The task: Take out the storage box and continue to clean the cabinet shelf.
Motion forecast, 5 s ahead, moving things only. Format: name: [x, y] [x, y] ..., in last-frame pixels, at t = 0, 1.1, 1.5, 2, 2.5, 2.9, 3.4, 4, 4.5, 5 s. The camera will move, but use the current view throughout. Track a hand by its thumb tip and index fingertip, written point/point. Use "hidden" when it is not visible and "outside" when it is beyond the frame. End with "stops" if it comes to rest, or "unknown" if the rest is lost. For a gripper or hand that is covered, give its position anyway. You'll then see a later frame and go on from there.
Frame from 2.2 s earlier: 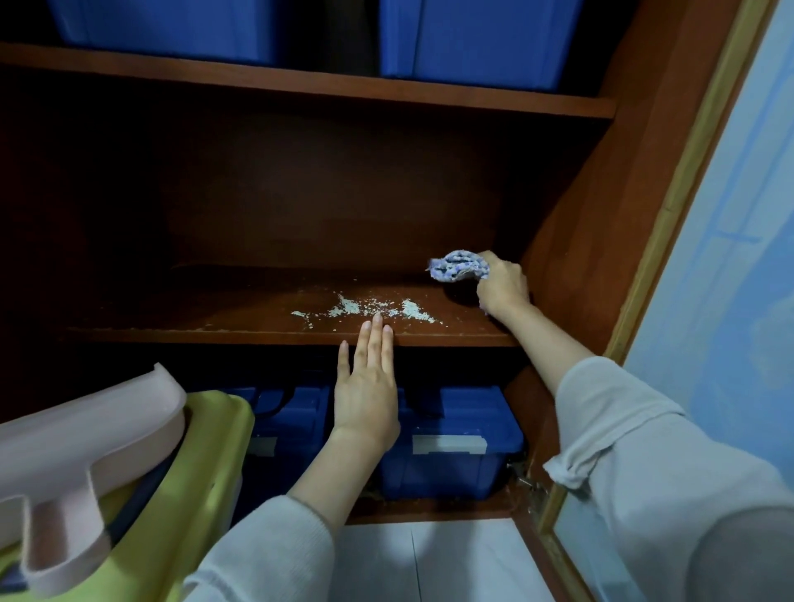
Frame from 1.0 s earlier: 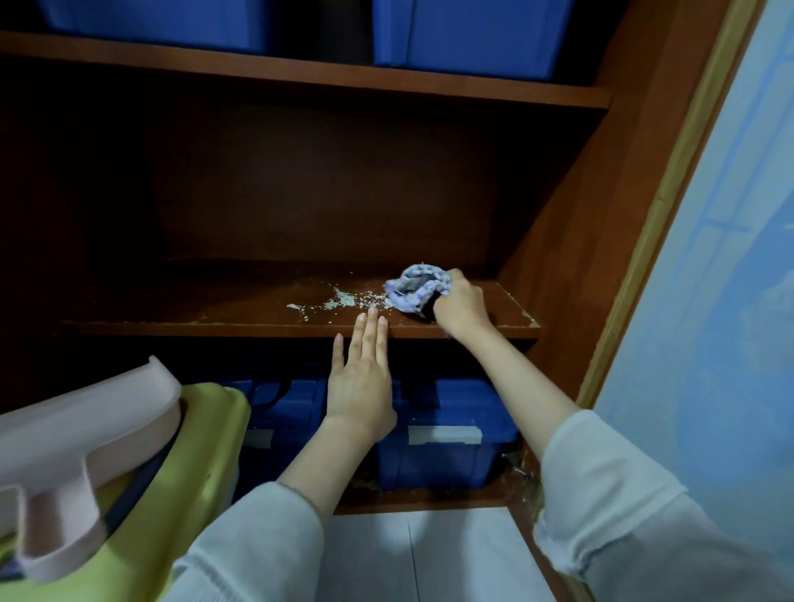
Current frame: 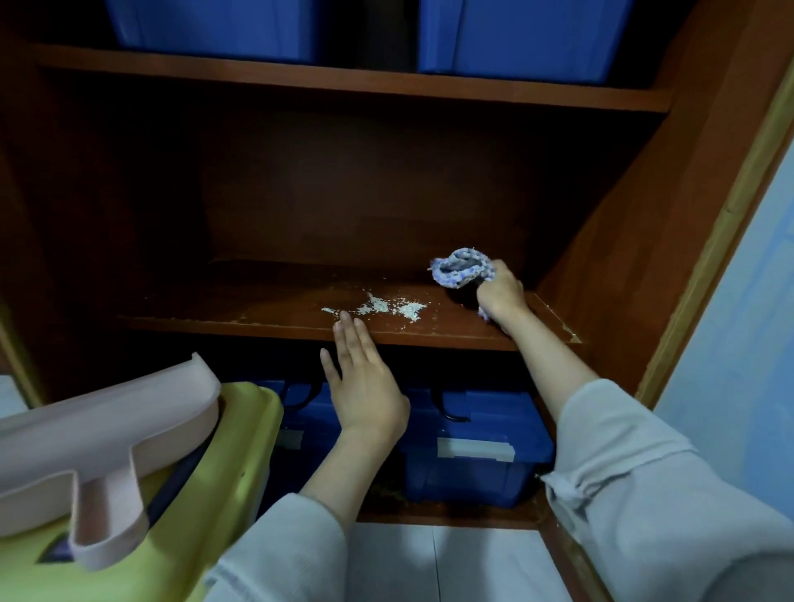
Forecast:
blue and white checked cloth: [463, 268] [316, 309] [378, 315] [426, 304] [386, 253] [342, 276] [349, 285] [431, 261] [435, 271] [435, 283]
left hand: [389, 386]/[346, 315] [367, 382]/[295, 340] [376, 378]/[313, 327] [382, 376]/[334, 317] [369, 364]/[359, 297] [360, 409]/[354, 337] [359, 396]/[354, 336] [370, 357]/[359, 298] [368, 360]/[356, 298] [377, 362]/[357, 301]
right hand: [491, 289]/[475, 269] [356, 304]/[314, 300] [417, 302]/[381, 308] [471, 289]/[418, 289] [418, 250]/[381, 240] [373, 262]/[331, 253] [376, 277]/[344, 274] [470, 259]/[427, 247] [458, 280]/[443, 283] [448, 279]/[440, 281]

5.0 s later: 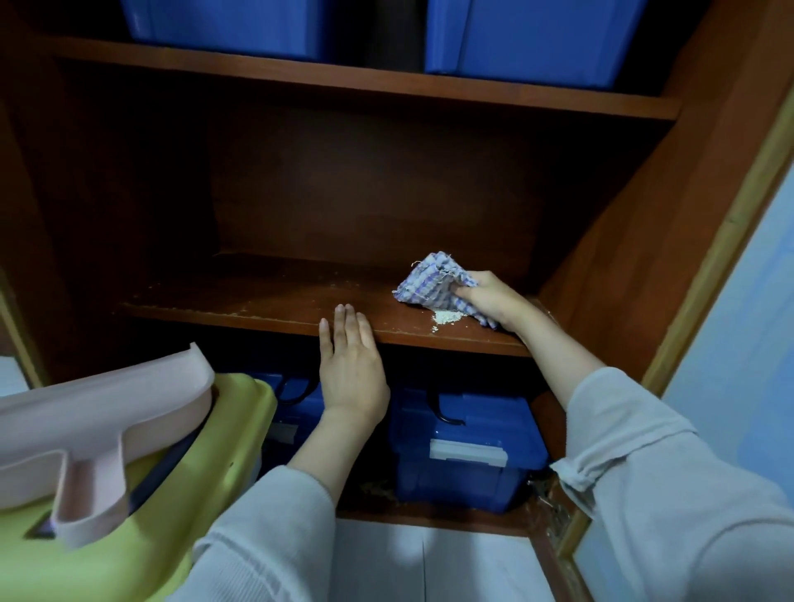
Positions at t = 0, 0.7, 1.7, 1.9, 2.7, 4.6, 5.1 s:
blue and white checked cloth: [435, 284] [441, 253] [232, 312] [214, 320] [340, 286] [431, 287] [423, 300]
pink dustpan: [94, 420] [94, 420] [94, 420] [90, 424] [272, 361] [417, 390] [414, 389]
pile of white crumbs: [447, 317] [447, 317] [447, 317] [447, 317] hidden [443, 318] [438, 338]
left hand: [373, 360]/[355, 299] [380, 352]/[358, 286] [11, 465]/[49, 540] [68, 437]/[140, 501] [229, 410]/[284, 426] [401, 419]/[425, 437] [400, 411]/[436, 439]
right hand: [449, 281]/[441, 283] [472, 268]/[453, 252] [280, 315]/[250, 281] [265, 324]/[236, 285] [387, 297]/[360, 260] [445, 287]/[453, 309] [441, 296]/[450, 323]

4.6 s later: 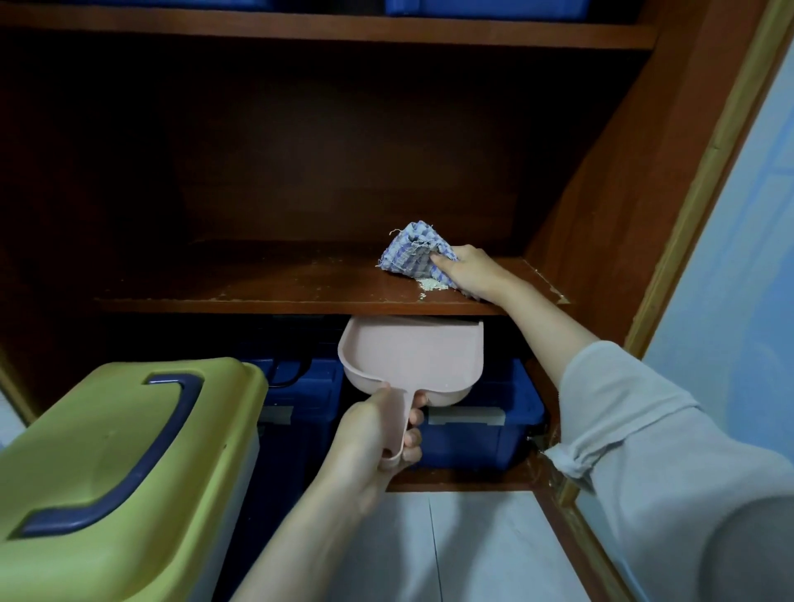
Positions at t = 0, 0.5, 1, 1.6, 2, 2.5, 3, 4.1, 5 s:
blue and white checked cloth: [416, 253] [408, 266] [409, 270] [403, 273] [408, 283] [414, 256] [495, 198] [380, 257] [319, 258]
pink dustpan: [411, 359] [407, 358] [402, 360] [408, 361] [413, 359] [415, 357] [416, 361] [384, 360] [340, 371]
pile of white crumbs: [431, 284] [429, 307] [411, 364] [418, 365] [421, 364] [425, 359] [425, 363] [385, 362] [336, 372]
left hand: [396, 387]/[422, 402] [394, 379]/[432, 401] [385, 384]/[428, 406] [392, 385]/[431, 401] [395, 380]/[436, 398] [397, 377]/[437, 396] [405, 394]/[440, 403] [375, 391]/[406, 402] [341, 406]/[364, 406]
right hand: [430, 253]/[440, 273] [426, 261]/[437, 287] [425, 263]/[429, 287] [418, 271]/[421, 297] [428, 274]/[433, 296] [428, 255]/[428, 279] [518, 210]/[515, 209] [392, 248]/[389, 275] [325, 252]/[336, 276]

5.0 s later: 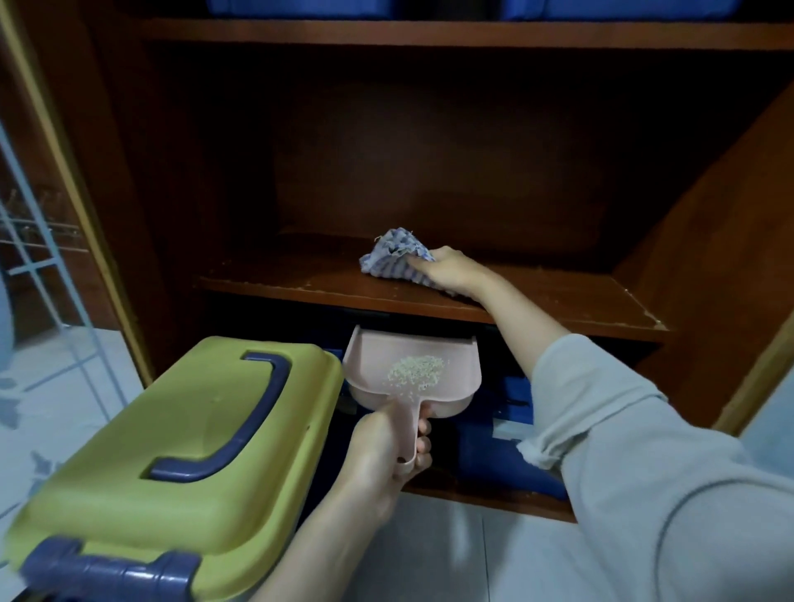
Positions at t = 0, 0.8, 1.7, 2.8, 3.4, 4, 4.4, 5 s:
blue and white checked cloth: [398, 258] [435, 263] [532, 306] [514, 583] [511, 573] [508, 564] stops
pink dustpan: [412, 371] [429, 381] [440, 431] [425, 477] [482, 577] outside outside outside
pile of white crumbs: [416, 372] [434, 382] [445, 429] [433, 475] [489, 574] outside outside outside
left hand: [413, 406]/[436, 409] [424, 413]/[461, 428] [425, 455]/[471, 489] [418, 510]/[443, 552] outside outside outside outside
right hand: [405, 252]/[412, 276] [452, 251]/[442, 284] [567, 289]/[534, 305] outside/[479, 570] outside/[551, 582] outside outside outside

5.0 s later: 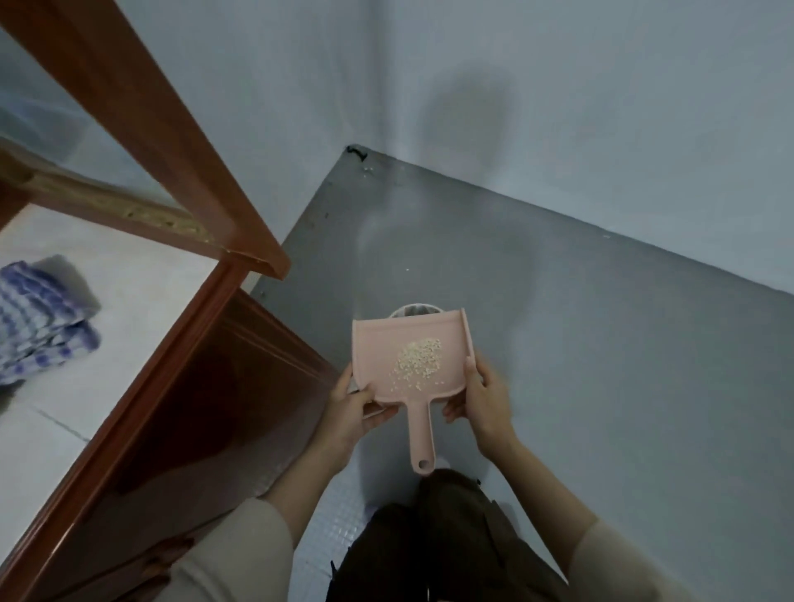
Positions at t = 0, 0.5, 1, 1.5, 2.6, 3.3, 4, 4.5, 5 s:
blue and white checked cloth: [37, 323] [37, 323] [37, 323] [37, 323] [37, 323] [37, 323] [37, 323] [61, 305] outside
pink dustpan: [413, 357] [428, 352] [419, 358] [422, 362] [418, 317] [298, 361] outside outside outside
pile of white crumbs: [418, 360] [432, 351] [418, 337] [418, 337] hidden hidden hidden hidden hidden
left hand: [377, 387]/[374, 355] [404, 368]/[400, 348] [398, 355]/[402, 355] [403, 351]/[405, 353] [398, 345]/[380, 325] [264, 440]/[210, 422] outside outside outside
right hand: [466, 357]/[456, 345] [465, 346]/[456, 341] [450, 343]/[443, 355] [450, 347]/[448, 353] [457, 305]/[447, 310] [380, 334]/[355, 342] [17, 388]/[17, 356] outside/[42, 296] outside

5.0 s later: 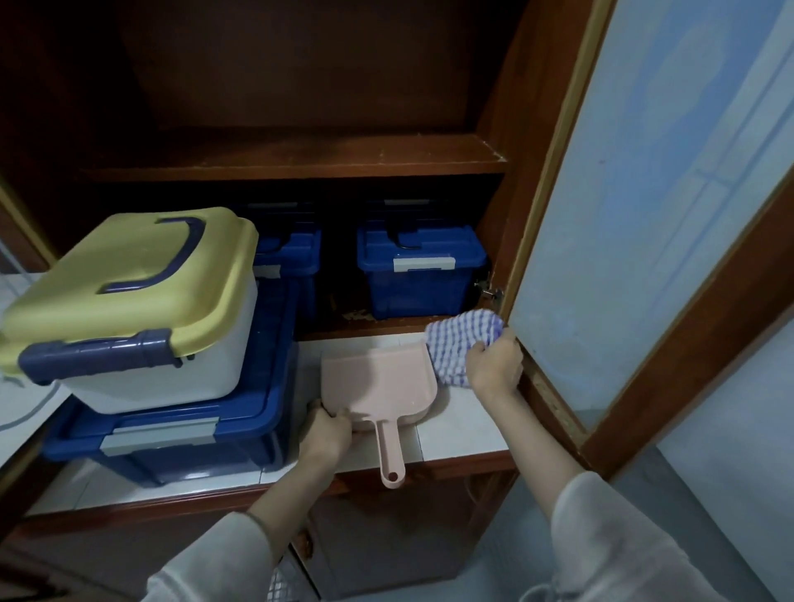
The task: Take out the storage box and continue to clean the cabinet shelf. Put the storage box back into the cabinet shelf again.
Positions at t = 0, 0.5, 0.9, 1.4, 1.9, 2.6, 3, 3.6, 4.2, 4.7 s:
blue and white checked cloth: [462, 344] [437, 340] [415, 372] [416, 377] [413, 376] [420, 379] [418, 381] [406, 383] stops
pink dustpan: [378, 385] [415, 402] [412, 414] stops
white storage box with yellow lid: [136, 308] [136, 308] [136, 308] [136, 308] [136, 308] [136, 308] [136, 308] [136, 308] [184, 305] [178, 212]
left hand: [345, 405]/[336, 403] [359, 354]/[354, 362] [376, 363]/[372, 358] [381, 366]/[371, 357] [378, 366]/[368, 358] [387, 378]/[377, 372] [390, 375]/[388, 363] [329, 255]/[349, 234] [64, 258]/[49, 253] outside/[15, 161]
right hand: [485, 339]/[500, 331] [463, 330]/[466, 324] [444, 360]/[456, 356] [457, 367]/[442, 369] [447, 371]/[437, 369] [461, 365]/[449, 351] [442, 367]/[443, 354] [357, 242]/[350, 246] [205, 246]/[232, 248] [234, 168]/[239, 151]

